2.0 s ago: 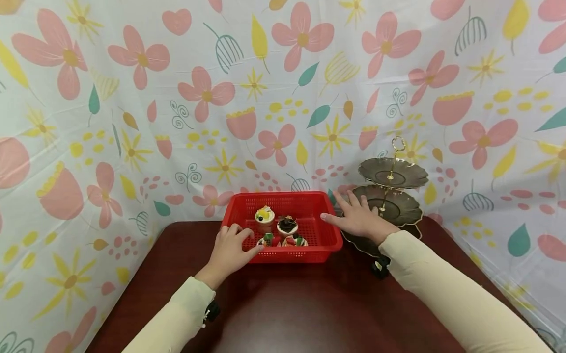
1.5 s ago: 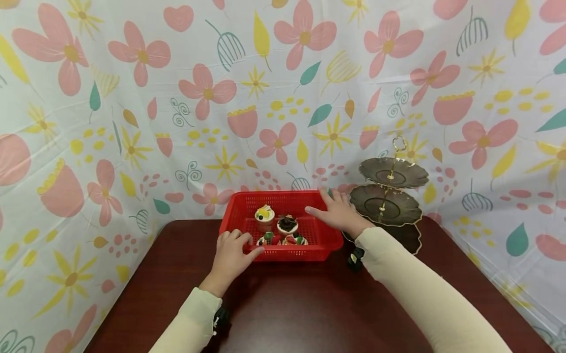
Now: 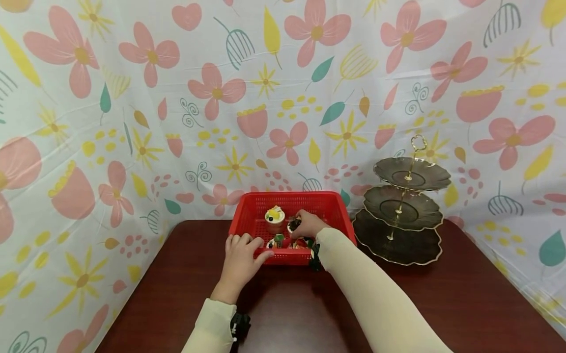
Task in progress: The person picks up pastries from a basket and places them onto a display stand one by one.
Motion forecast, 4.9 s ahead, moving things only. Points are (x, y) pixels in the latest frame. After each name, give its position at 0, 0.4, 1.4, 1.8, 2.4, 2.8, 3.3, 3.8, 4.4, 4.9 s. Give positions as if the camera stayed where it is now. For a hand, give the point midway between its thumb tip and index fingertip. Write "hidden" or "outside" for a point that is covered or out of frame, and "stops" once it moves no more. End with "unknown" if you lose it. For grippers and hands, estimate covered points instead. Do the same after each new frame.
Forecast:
pink cake with chocolate topping: (295, 227) (296, 227) (308, 207) (320, 198) (352, 182) (384, 168) (413, 166) stops
right hand: (301, 228) (302, 227) (315, 204) (327, 194) (360, 179) (393, 166) (422, 164) (428, 168) (424, 166) (430, 145)

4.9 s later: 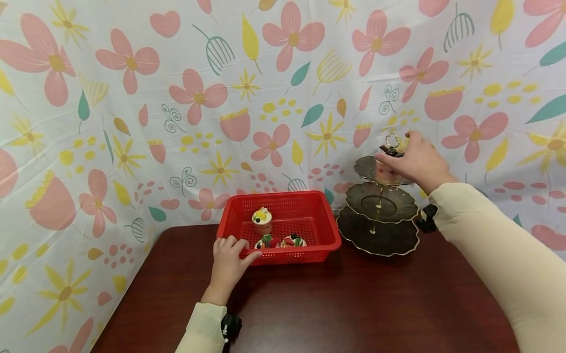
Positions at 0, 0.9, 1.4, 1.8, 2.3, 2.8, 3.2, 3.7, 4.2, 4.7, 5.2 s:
cream cupcake with red and green fruit: (294, 242) (294, 242) (294, 242) (294, 242) (294, 242) (291, 240) (292, 239) (298, 231) (315, 217) (345, 204) (370, 201)
right hand: (402, 142) (349, 153) (315, 185) (301, 209) (299, 231) (298, 243) (297, 242) (303, 229) (320, 213) (349, 195) (373, 193)

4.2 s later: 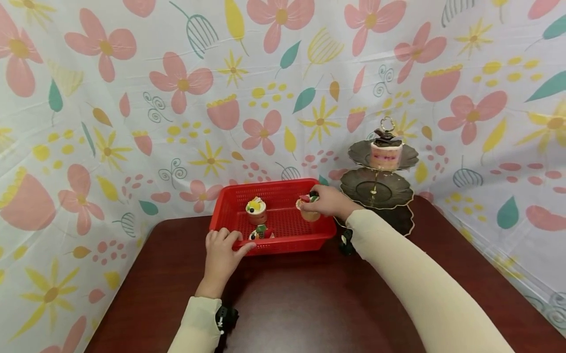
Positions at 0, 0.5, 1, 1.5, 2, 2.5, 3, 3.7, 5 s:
cream cupcake with red and green fruit: (309, 207) (339, 193) (365, 189) (389, 185) stops
right hand: (314, 203) (343, 183) (368, 181) (393, 176) (397, 179) (394, 176) (395, 173) (402, 179) (299, 206)

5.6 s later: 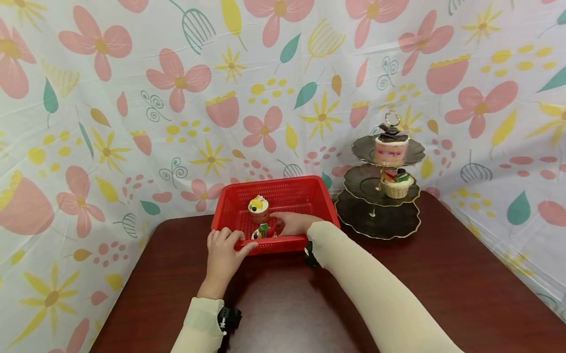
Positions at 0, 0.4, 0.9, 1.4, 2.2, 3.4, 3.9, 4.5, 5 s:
pink frosted strawberry cupcake: (264, 232) (264, 232) (263, 232) (263, 226) (282, 207) (351, 186) (370, 185) (379, 187) (380, 188)
right hand: (280, 228) (276, 233) (273, 232) (273, 226) (290, 209) (361, 188) (381, 180) (390, 184) (392, 184)

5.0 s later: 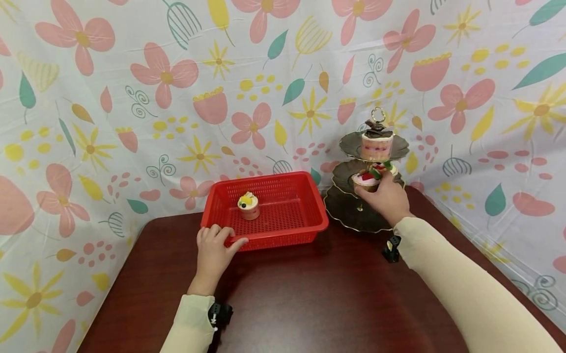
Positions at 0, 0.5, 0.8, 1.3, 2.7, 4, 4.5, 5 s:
small cake with yellow topping: (249, 205) (249, 205) (249, 205) (249, 205) (246, 204) (246, 203) (247, 200) (249, 185)
right hand: (379, 179) (379, 177) (352, 184) (310, 182) (255, 194) (252, 205) (255, 200) (254, 182)

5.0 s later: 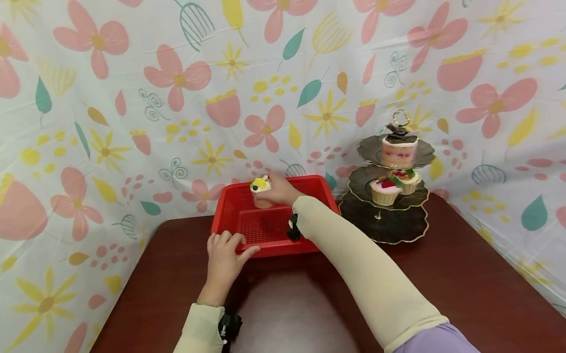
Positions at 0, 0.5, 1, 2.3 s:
small cake with yellow topping: (261, 190) (281, 191) (327, 207) (399, 224)
right hand: (266, 187) (287, 188) (332, 203) (405, 220)

